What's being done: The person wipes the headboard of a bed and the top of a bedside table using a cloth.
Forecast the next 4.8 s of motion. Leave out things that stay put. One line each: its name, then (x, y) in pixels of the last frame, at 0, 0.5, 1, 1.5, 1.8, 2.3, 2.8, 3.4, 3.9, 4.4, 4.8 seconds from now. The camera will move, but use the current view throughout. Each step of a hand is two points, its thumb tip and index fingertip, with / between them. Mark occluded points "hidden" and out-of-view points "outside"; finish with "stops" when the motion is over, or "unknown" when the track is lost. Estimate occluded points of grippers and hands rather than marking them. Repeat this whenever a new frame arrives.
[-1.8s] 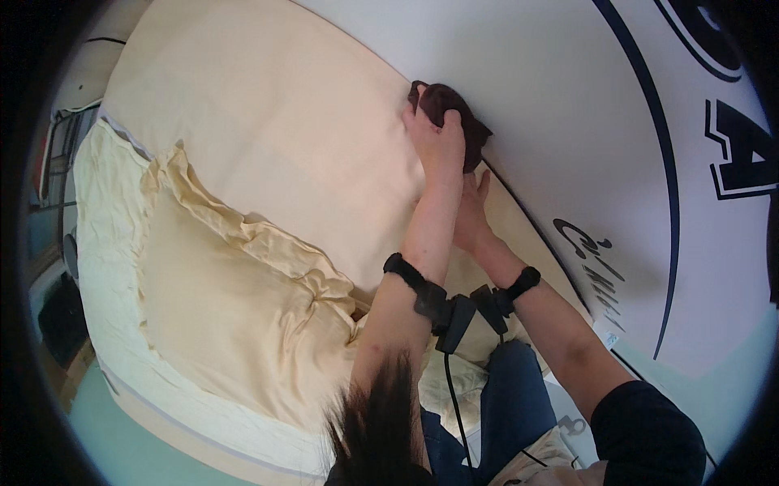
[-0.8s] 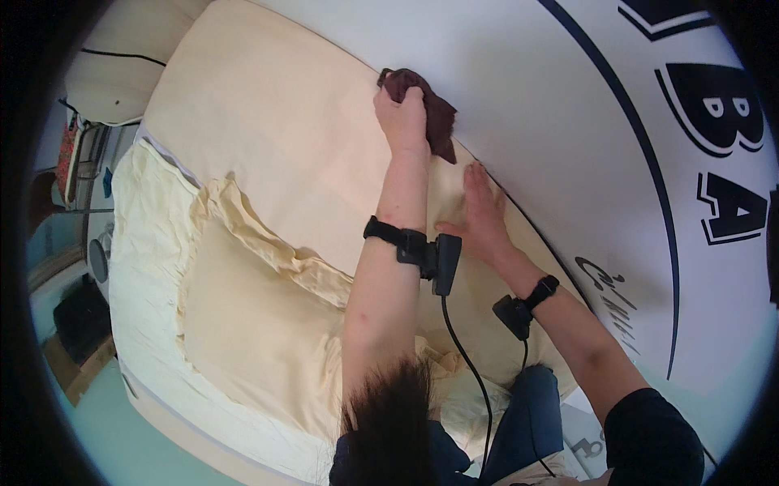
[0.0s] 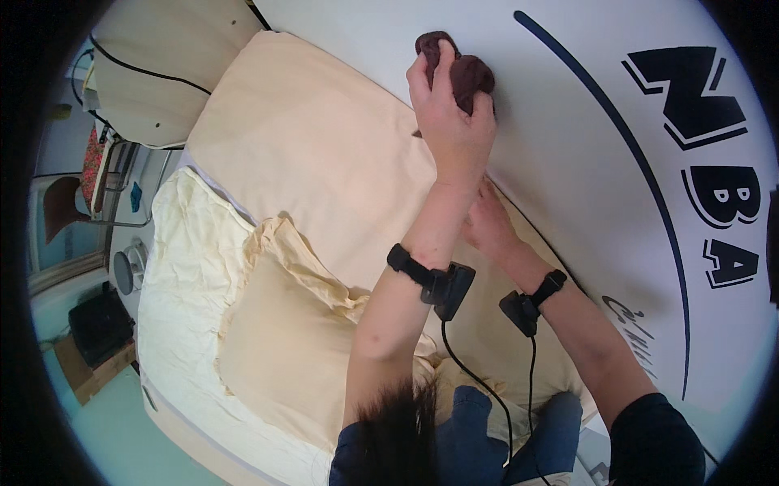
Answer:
dark brown cloth: (460, 70) (437, 53) (470, 77) (608, 249) (612, 229) (602, 245) (672, 295) (758, 299) (757, 293) (760, 239) (752, 320)
left hand: (468, 92)/(445, 47) (457, 75)/(432, 30) (482, 85)/(458, 38) (608, 274)/(627, 237) (606, 244)/(613, 202) (603, 254)/(596, 216) (672, 306)/(684, 258) (756, 310)/(773, 256) (742, 319)/(767, 269) (761, 252)/(767, 185) (742, 337)/(765, 292)
right hand: (448, 222)/(456, 164) (443, 220)/(441, 170) (516, 227)/(526, 187) (589, 287)/(589, 263) (615, 289)/(598, 259) (613, 287)/(597, 261) (650, 356)/(648, 328) (711, 387)/(728, 370) (720, 356)/(754, 323) (717, 350)/(749, 321) (718, 355)/(741, 335)

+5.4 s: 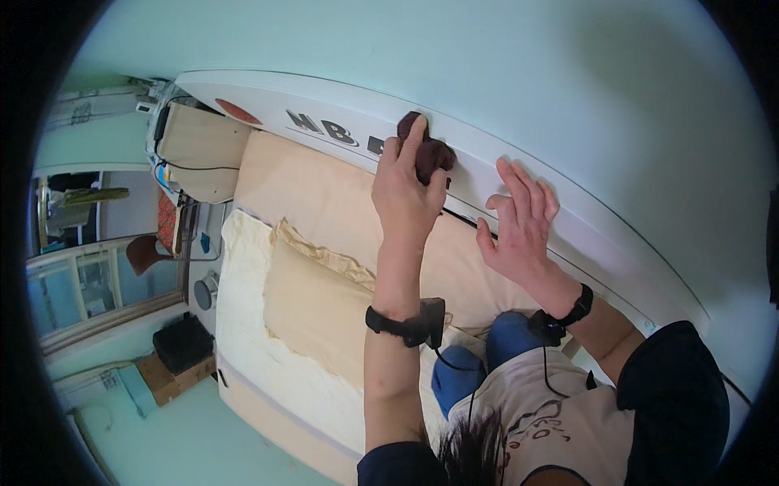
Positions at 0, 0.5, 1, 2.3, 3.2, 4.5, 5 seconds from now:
dark brown cloth: (428, 152) (465, 148) (450, 160) (588, 341) (594, 333) (623, 294) (605, 296)
left hand: (435, 172)/(422, 120) (467, 168)/(462, 120) (456, 156)/(456, 115) (585, 359)/(594, 339) (590, 345)/(599, 333) (630, 299)/(626, 296) (611, 295)/(606, 290)
right hand: (488, 220)/(494, 206) (485, 200)/(495, 185) (476, 202)/(478, 195) (592, 363)/(620, 347) (597, 362)/(625, 346) (631, 332)/(631, 317) (624, 337)/(622, 325)

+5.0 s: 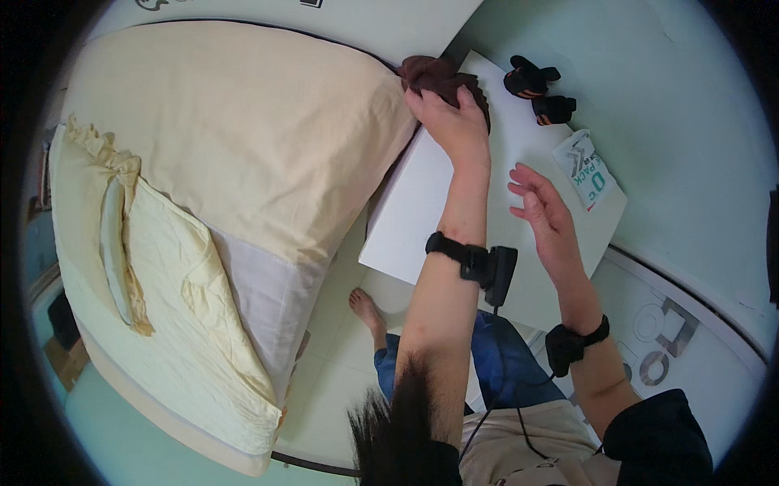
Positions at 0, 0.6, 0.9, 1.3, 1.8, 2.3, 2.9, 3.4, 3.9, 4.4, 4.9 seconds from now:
dark brown cloth: (444, 85) (402, 55) (368, 30) (477, 189) (490, 145) (488, 154) (456, 231) (392, 208) (480, 213) (566, 262) (585, 245)
left hand: (463, 84)/(441, 64) (400, 52)/(378, 42) (370, 21)/(356, 12) (480, 218)/(478, 171) (492, 183)/(499, 138) (495, 195)/(502, 154) (461, 266)/(468, 229) (405, 245)/(401, 207) (478, 249)/(492, 213) (559, 283)/(577, 260) (572, 267)/(596, 247)
right hand: (527, 192)/(517, 168) (506, 201)/(500, 179) (481, 192)/(475, 165) (526, 213)/(528, 190) (546, 242)/(553, 225) (531, 276)/(551, 251) (529, 274)/(548, 250) (508, 279)/(551, 253) (510, 279)/(550, 253) (563, 307)/(571, 295) (572, 299)/(571, 290)

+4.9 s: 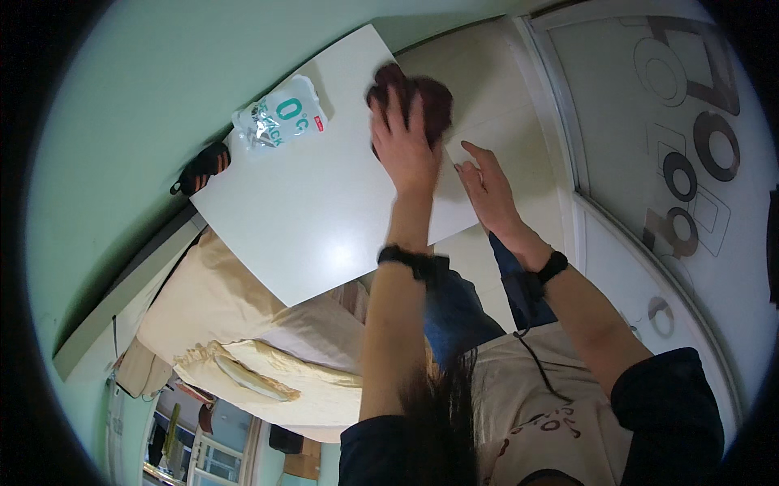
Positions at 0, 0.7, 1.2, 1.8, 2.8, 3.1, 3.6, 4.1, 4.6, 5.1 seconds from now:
dark brown cloth: (410, 107) (304, 211) (345, 221) (341, 221) (318, 92) (276, 136) (280, 159) (375, 193) (327, 175) (303, 181)
white and teal ice pack: (280, 115) (280, 115) (279, 117) (345, 85) (414, 75) (417, 75) (381, 69) (329, 86) stops
left hand: (434, 134)/(420, 95) (339, 217)/(303, 206) (377, 230)/(342, 218) (375, 226)/(340, 212) (331, 109)/(324, 70) (302, 142)/(277, 116) (303, 171)/(274, 149) (408, 209)/(372, 177) (323, 263)/(270, 260) (269, 224)/(224, 231)
right hand: (467, 167)/(467, 150) (413, 142)/(412, 116) (320, 93)/(331, 90) (396, 60)/(402, 60) (463, 63)/(465, 55) (468, 63)/(469, 55) (424, 50)/(427, 42) (411, 162)/(399, 135) (329, 207)/(300, 175) (315, 212)/(292, 193)

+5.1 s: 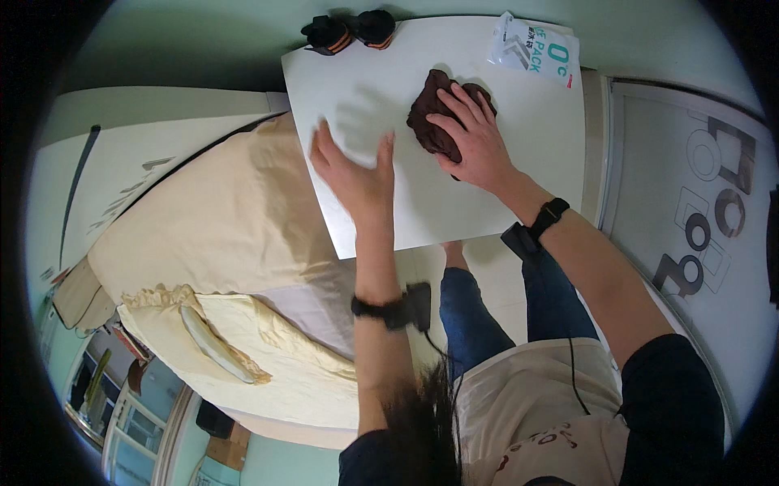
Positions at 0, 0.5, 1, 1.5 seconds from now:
dark brown cloth: (447, 114) (444, 112) (382, 61) (355, 69)
pair of small black objects with orange stripes: (351, 32) (339, 34) (345, 191) (348, 187)
left hand: (390, 139)/(323, 122) (377, 43)/(338, 31) (377, 195)/(346, 185) (378, 192)/(349, 181)
right hand: (438, 153)/(430, 120) (432, 150)/(428, 113) (368, 92)/(360, 52) (357, 91)/(339, 56)

